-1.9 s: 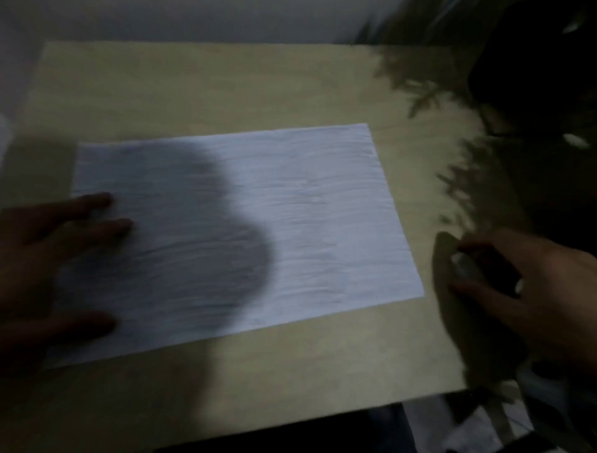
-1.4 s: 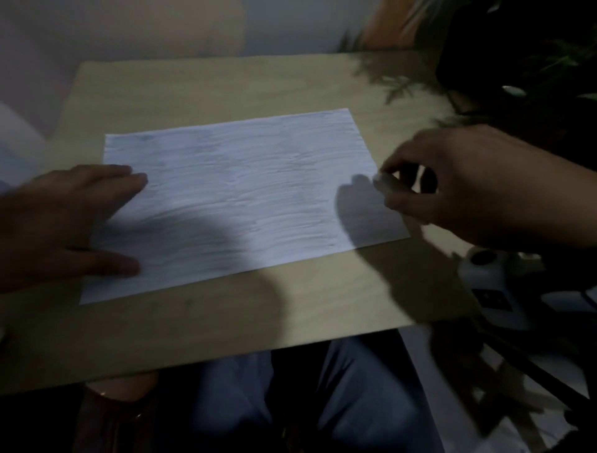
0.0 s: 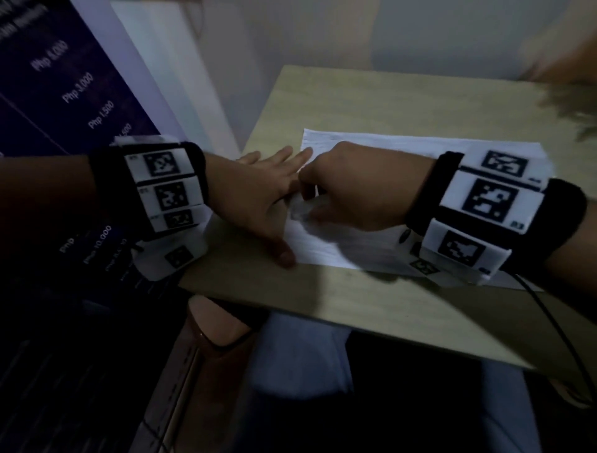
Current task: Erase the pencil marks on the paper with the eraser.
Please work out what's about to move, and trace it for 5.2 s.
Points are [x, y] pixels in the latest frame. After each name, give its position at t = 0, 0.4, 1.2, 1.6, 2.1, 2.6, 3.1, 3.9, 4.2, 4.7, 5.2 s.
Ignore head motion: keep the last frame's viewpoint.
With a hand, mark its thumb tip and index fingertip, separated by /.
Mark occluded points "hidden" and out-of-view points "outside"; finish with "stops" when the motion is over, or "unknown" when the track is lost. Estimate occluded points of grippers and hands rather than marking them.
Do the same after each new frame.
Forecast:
white eraser: [309, 206] [304, 209] [305, 214] [358, 194] [381, 198] [385, 202] [383, 214] [380, 216] [377, 215] [385, 199] [388, 203]
white paper sheet with pencil marks: [410, 201] [410, 201] [410, 201] [448, 181] [475, 185] [485, 186] stops
left hand: [297, 265]/[322, 177] [292, 264]/[324, 177] [300, 259]/[329, 189] [348, 250]/[366, 165] [359, 246]/[387, 160] [368, 251]/[390, 165] [358, 248]/[389, 161] [354, 252]/[387, 159] [355, 252]/[388, 160] [355, 244]/[392, 164] [354, 235]/[386, 170]
right hand: [299, 206]/[305, 197] [290, 214]/[291, 202] [288, 221]/[294, 212] [349, 201]/[349, 202] [366, 208]/[370, 200] [375, 207]/[373, 192] [375, 221]/[379, 211] [372, 227]/[374, 217] [371, 226]/[370, 215] [374, 207]/[373, 194] [373, 217]/[386, 206]

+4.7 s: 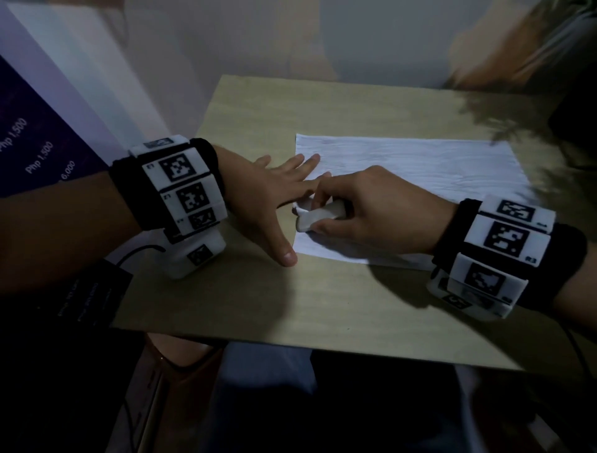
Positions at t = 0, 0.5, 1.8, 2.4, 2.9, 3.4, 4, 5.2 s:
white eraser: [321, 217] [321, 223] [323, 246] [319, 240] [318, 230] [308, 220] [312, 216] [325, 198]
right hand: [312, 224]/[311, 211] [311, 235]/[319, 226] [317, 252]/[325, 244] [311, 248]/[324, 243] [312, 234]/[319, 230] [308, 218]/[313, 208] [311, 209]/[313, 206] [309, 197]/[316, 194]

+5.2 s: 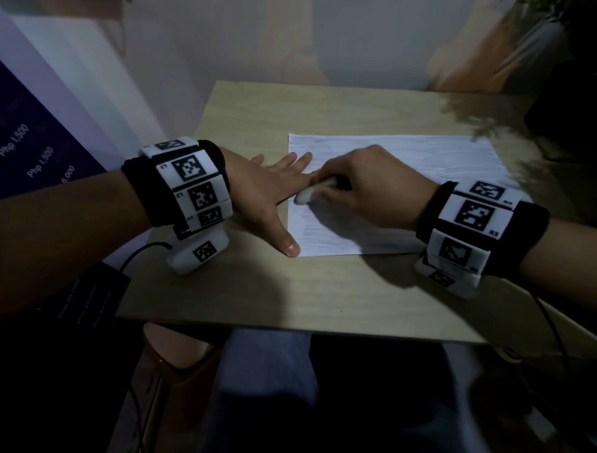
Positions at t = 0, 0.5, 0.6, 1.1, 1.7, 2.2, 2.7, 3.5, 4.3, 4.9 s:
white eraser: [316, 191] [314, 223] [321, 202] [320, 227] [331, 201] [327, 221] [322, 225] [333, 212] [333, 236] [331, 231]
left hand: [296, 254]/[329, 169] [296, 254]/[317, 168] [297, 254]/[320, 169] [296, 254]/[318, 169] [309, 253]/[322, 169] [301, 253]/[322, 166] [304, 252]/[324, 166] [311, 260]/[338, 177] [306, 241]/[331, 171] [303, 249]/[331, 175]
right hand: [302, 188]/[309, 188] [316, 214]/[312, 212] [312, 199]/[328, 206] [319, 221]/[324, 219] [326, 201]/[331, 190] [329, 215]/[332, 214] [324, 222]/[333, 219] [326, 215]/[339, 206] [332, 237]/[339, 228] [330, 234]/[336, 225]

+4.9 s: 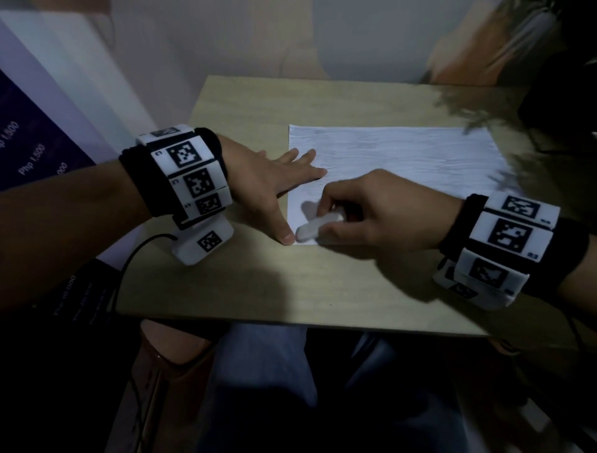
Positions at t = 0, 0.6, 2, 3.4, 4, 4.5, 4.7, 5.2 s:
white eraser: [320, 225] [320, 211] [330, 224] [333, 232] [316, 213] [316, 205] [329, 192] [337, 219]
right hand: [319, 228]/[325, 219] [316, 212]/[327, 208] [329, 224]/[334, 218] [327, 234]/[338, 226] [313, 204]/[315, 205] [312, 199]/[315, 201] [321, 187]/[332, 194] [336, 214]/[335, 209]

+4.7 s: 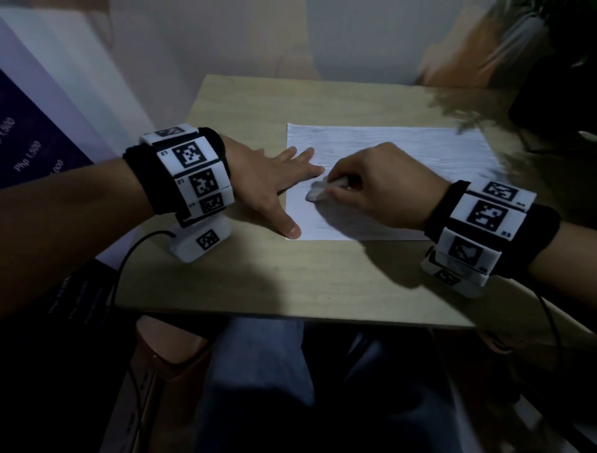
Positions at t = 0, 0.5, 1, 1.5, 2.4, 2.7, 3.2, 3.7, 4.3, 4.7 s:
white eraser: [326, 189] [335, 214] [334, 226] [329, 199] [344, 193] [342, 205] [340, 189] [342, 197] [340, 208] [337, 197]
white paper sheet with pencil marks: [395, 179] [395, 179] [395, 179] [395, 179] [395, 179] [395, 179] [395, 179] [416, 184] [414, 182] [397, 174]
left hand: [297, 235]/[322, 165] [297, 236]/[319, 166] [297, 236]/[319, 165] [297, 236]/[319, 164] [298, 235]/[319, 164] [297, 236]/[320, 164] [303, 238]/[325, 167] [327, 230]/[345, 164] [310, 219]/[339, 162] [288, 210]/[323, 152]
right hand: [319, 183]/[329, 191] [334, 210]/[332, 205] [334, 224]/[332, 218] [336, 185]/[344, 196] [331, 197]/[347, 196] [333, 211]/[343, 203] [329, 193]/[335, 181] [331, 199]/[345, 186] [335, 211]/[345, 198] [329, 201]/[341, 187]

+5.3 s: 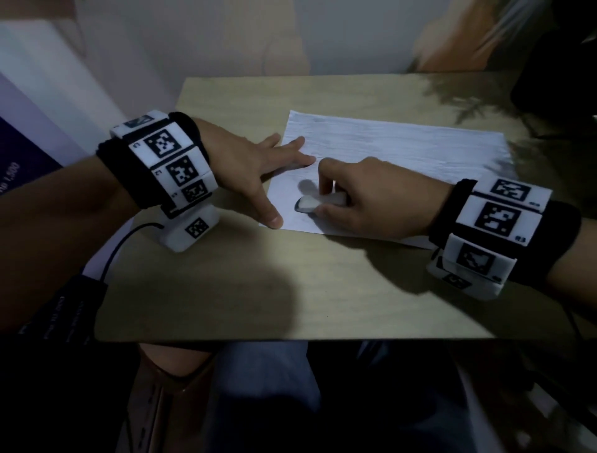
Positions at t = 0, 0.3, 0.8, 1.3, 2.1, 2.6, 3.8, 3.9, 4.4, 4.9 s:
white eraser: [321, 202] [322, 202] [320, 202] [319, 189] [321, 191] [317, 198] [309, 192] [304, 202] [303, 190] [329, 188]
right hand: [310, 209]/[329, 191] [314, 209]/[327, 191] [309, 208]/[327, 197] [308, 194]/[326, 191] [307, 196]/[324, 186] [300, 202]/[324, 197] [297, 196]/[319, 196] [297, 202]/[314, 200] [291, 191]/[303, 188] [313, 189]/[336, 188]

